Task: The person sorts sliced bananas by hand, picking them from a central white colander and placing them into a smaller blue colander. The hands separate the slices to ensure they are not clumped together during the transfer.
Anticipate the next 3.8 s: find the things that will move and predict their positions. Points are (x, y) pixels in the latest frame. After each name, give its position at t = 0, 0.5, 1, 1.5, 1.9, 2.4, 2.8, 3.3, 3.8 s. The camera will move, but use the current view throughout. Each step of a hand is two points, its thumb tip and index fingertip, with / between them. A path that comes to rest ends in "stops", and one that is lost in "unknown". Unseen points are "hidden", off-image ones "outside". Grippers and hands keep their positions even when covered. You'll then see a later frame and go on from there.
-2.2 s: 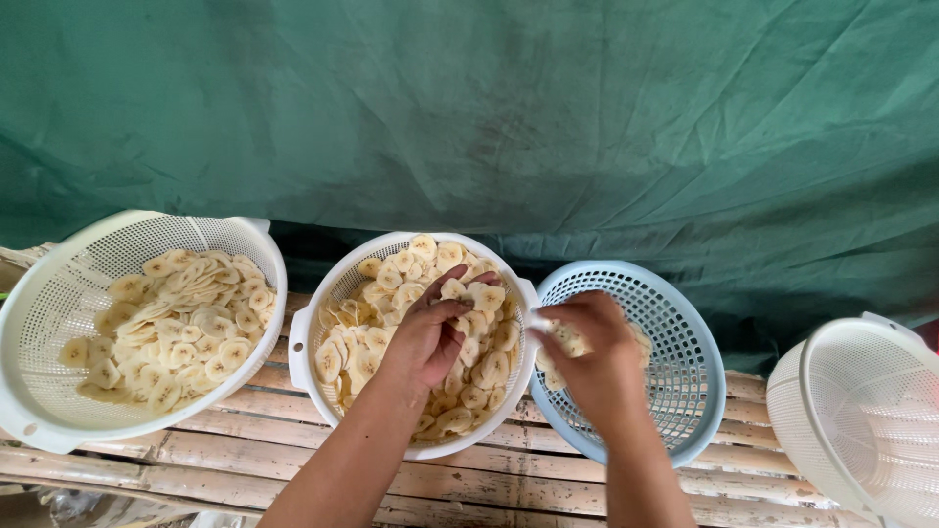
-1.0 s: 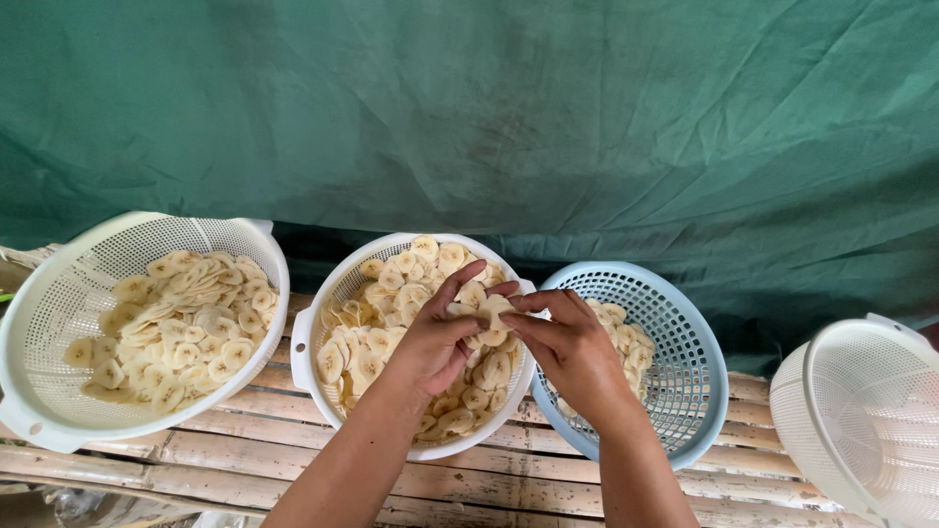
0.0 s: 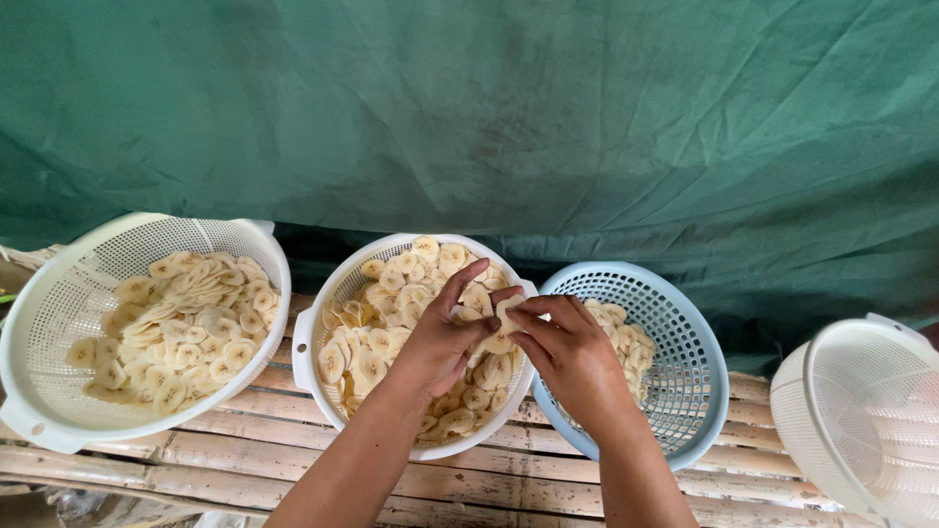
left hand: (491, 327)/(490, 265) (498, 320)/(485, 266) (493, 310)/(490, 274) (493, 315)/(489, 278) (499, 316)/(495, 275) (471, 295)/(482, 278) (478, 299)/(487, 277) (472, 287)/(501, 274) (461, 290)/(499, 271)
right hand: (515, 338)/(512, 315) (512, 330)/(512, 308) (515, 325)/(512, 309) (537, 311)/(531, 295) (580, 300)/(583, 282) (574, 317)/(579, 303) (509, 331)/(501, 316) (596, 308)/(593, 291) (488, 339)/(491, 304)

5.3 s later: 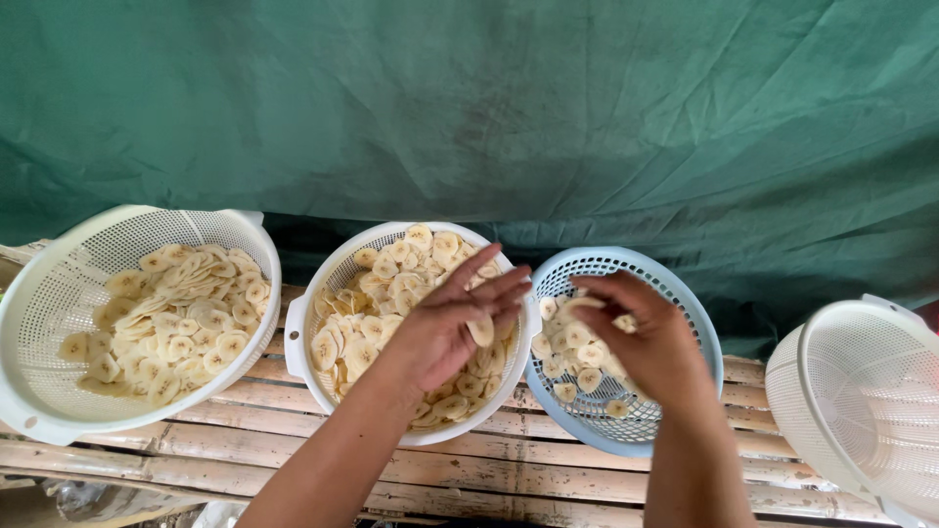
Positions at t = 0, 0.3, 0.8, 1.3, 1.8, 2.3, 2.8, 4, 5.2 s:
handful of banana slices: (480, 327) (481, 315) (497, 345) hidden hidden hidden hidden hidden hidden
clump of banana slices: hidden hidden hidden hidden (369, 297) (358, 321) (345, 319) (492, 284) (493, 296)
left hand: (487, 314)/(499, 249) (452, 253)/(501, 241) (465, 272)/(513, 267) (338, 300)/(355, 291) (355, 307)/(355, 298) (359, 353)/(371, 322) (353, 354)/(366, 324) (484, 285)/(489, 260) (493, 290)/(494, 271)
right hand: (577, 316)/(574, 288) (634, 306)/(622, 275) (501, 342)/(503, 326) (626, 311)/(615, 281) (625, 304)/(619, 281) (611, 303)/(610, 284) (604, 307)/(602, 287) (511, 290)/(511, 257) (526, 280)/(525, 272)

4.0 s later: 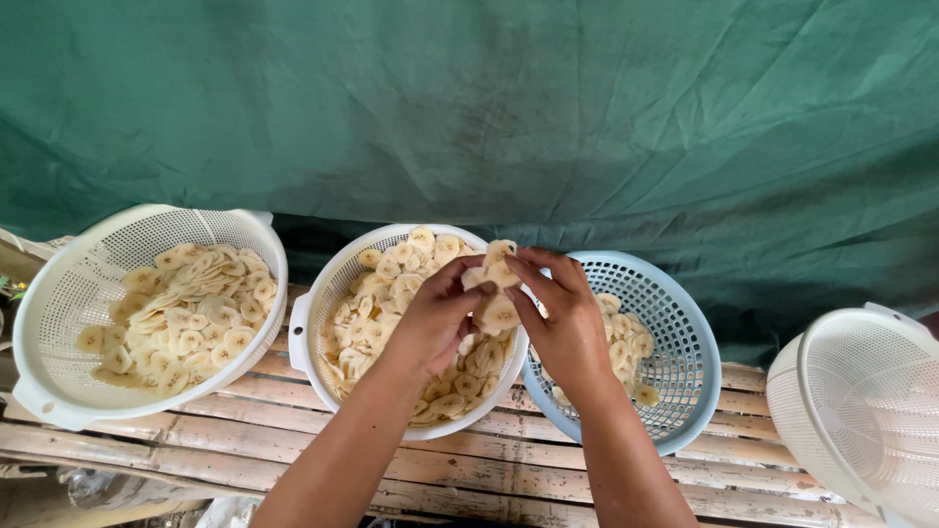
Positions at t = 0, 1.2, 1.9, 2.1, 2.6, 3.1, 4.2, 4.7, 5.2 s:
clump of banana slices: (493, 287) (494, 300) (495, 295) (499, 295) (485, 279) (482, 279) (480, 275) (476, 271) (472, 271)
left hand: (486, 289)/(492, 265) (495, 294)/(496, 276) (489, 293)/(485, 271) (494, 292)/(493, 273) (483, 289)/(480, 257) (474, 291)/(475, 254) (481, 287)/(475, 251) (469, 279)/(473, 251) (457, 275)/(461, 248)
right hand: (511, 293)/(511, 261) (527, 285)/(526, 277) (586, 272)/(599, 261) (528, 293)/(532, 271) (533, 297)/(541, 278) (519, 307)/(521, 294) (575, 290)/(577, 279) (490, 301)/(502, 293) (558, 299)/(568, 295)

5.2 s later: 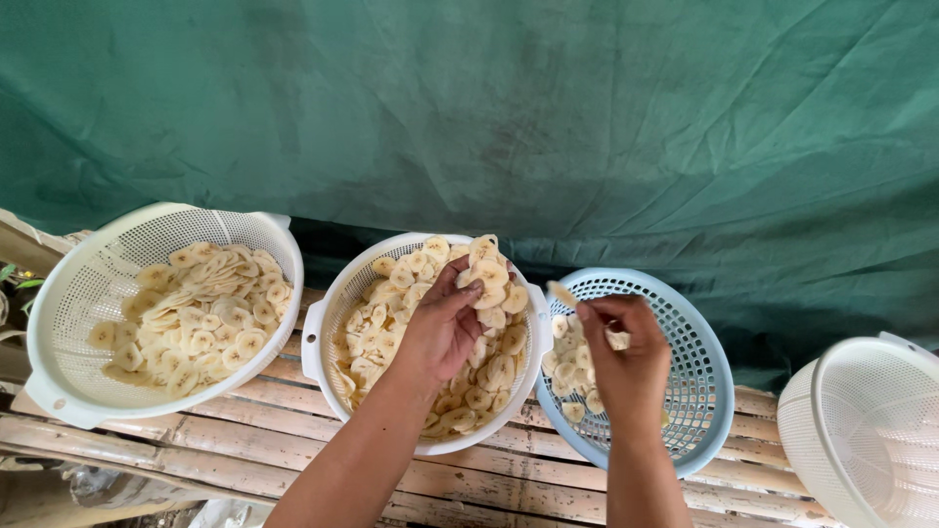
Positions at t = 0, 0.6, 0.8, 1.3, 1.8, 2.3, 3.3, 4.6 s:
clump of banana slices: (491, 282) (499, 286) (503, 288) (498, 287) (509, 306) (512, 311) (508, 315) (501, 313)
left hand: (477, 285)/(482, 258) (486, 288)/(490, 263) (493, 289)/(497, 264) (495, 297)/(494, 265) (509, 312)/(520, 288) (508, 310)/(518, 296) (512, 318)/(519, 303) (491, 312)/(508, 268)
right hand: (580, 314)/(589, 311) (547, 312)/(547, 297) (534, 316)/(536, 300) (582, 306)/(579, 294) (541, 314)/(537, 296) (575, 294)/(578, 265) (622, 301)/(637, 281) (522, 316)/(518, 301)

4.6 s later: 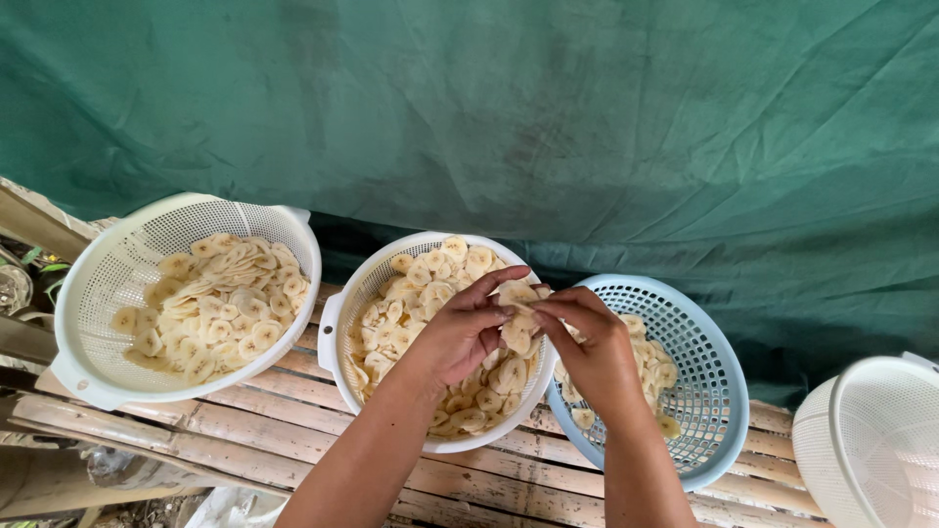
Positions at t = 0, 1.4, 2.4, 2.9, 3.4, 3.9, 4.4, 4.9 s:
left hand: (508, 314)/(526, 271) (524, 315)/(536, 297) (524, 305)/(524, 301) (511, 319)/(523, 278) (508, 321)/(527, 276) (517, 322)/(527, 282) (513, 315)/(530, 288) (507, 322)/(518, 268)
right hand: (539, 319)/(535, 304) (551, 312)/(549, 295) (611, 298)/(620, 290) (634, 296)/(638, 288) (539, 334)/(537, 315) (628, 306)/(631, 295) (532, 319)/(529, 299) (595, 307)/(596, 293)

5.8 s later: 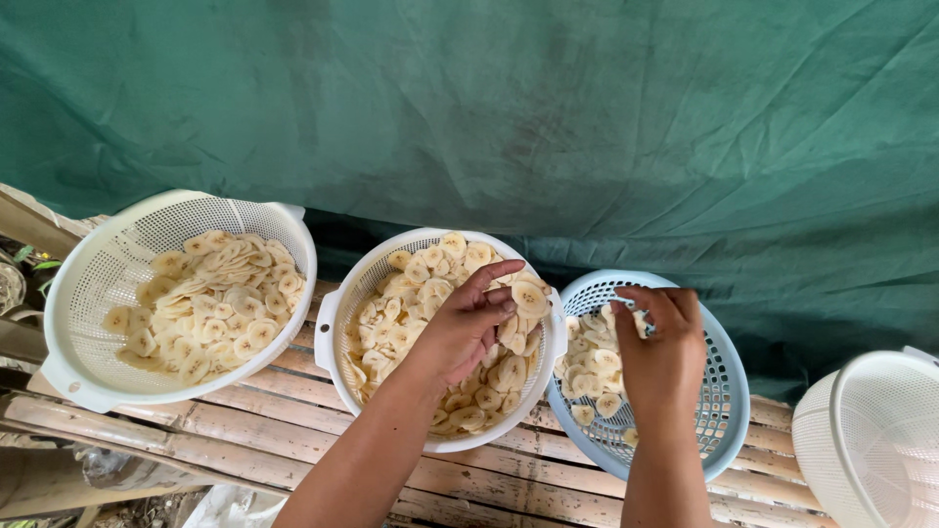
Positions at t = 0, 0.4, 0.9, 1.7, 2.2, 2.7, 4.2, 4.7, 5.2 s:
clump of banana slices: (522, 311) (513, 308) (522, 304) (522, 310) (523, 311) (520, 320) (506, 318) (503, 322) (516, 308)
left hand: (510, 310)/(523, 267) (513, 308)/(523, 277) (515, 307)/(525, 276) (517, 307)/(526, 291) (517, 306)/(528, 290) (522, 311)/(529, 295) (510, 292)/(509, 287) (499, 289)/(515, 285) (502, 298)/(509, 260)
right hand: (616, 305)/(623, 292) (513, 295)/(538, 282) (536, 295)/(539, 278) (560, 307)/(560, 288) (590, 303)/(594, 287) (650, 314)/(653, 287) (616, 311)/(603, 296) (567, 300)/(566, 281) (514, 321)/(522, 296)

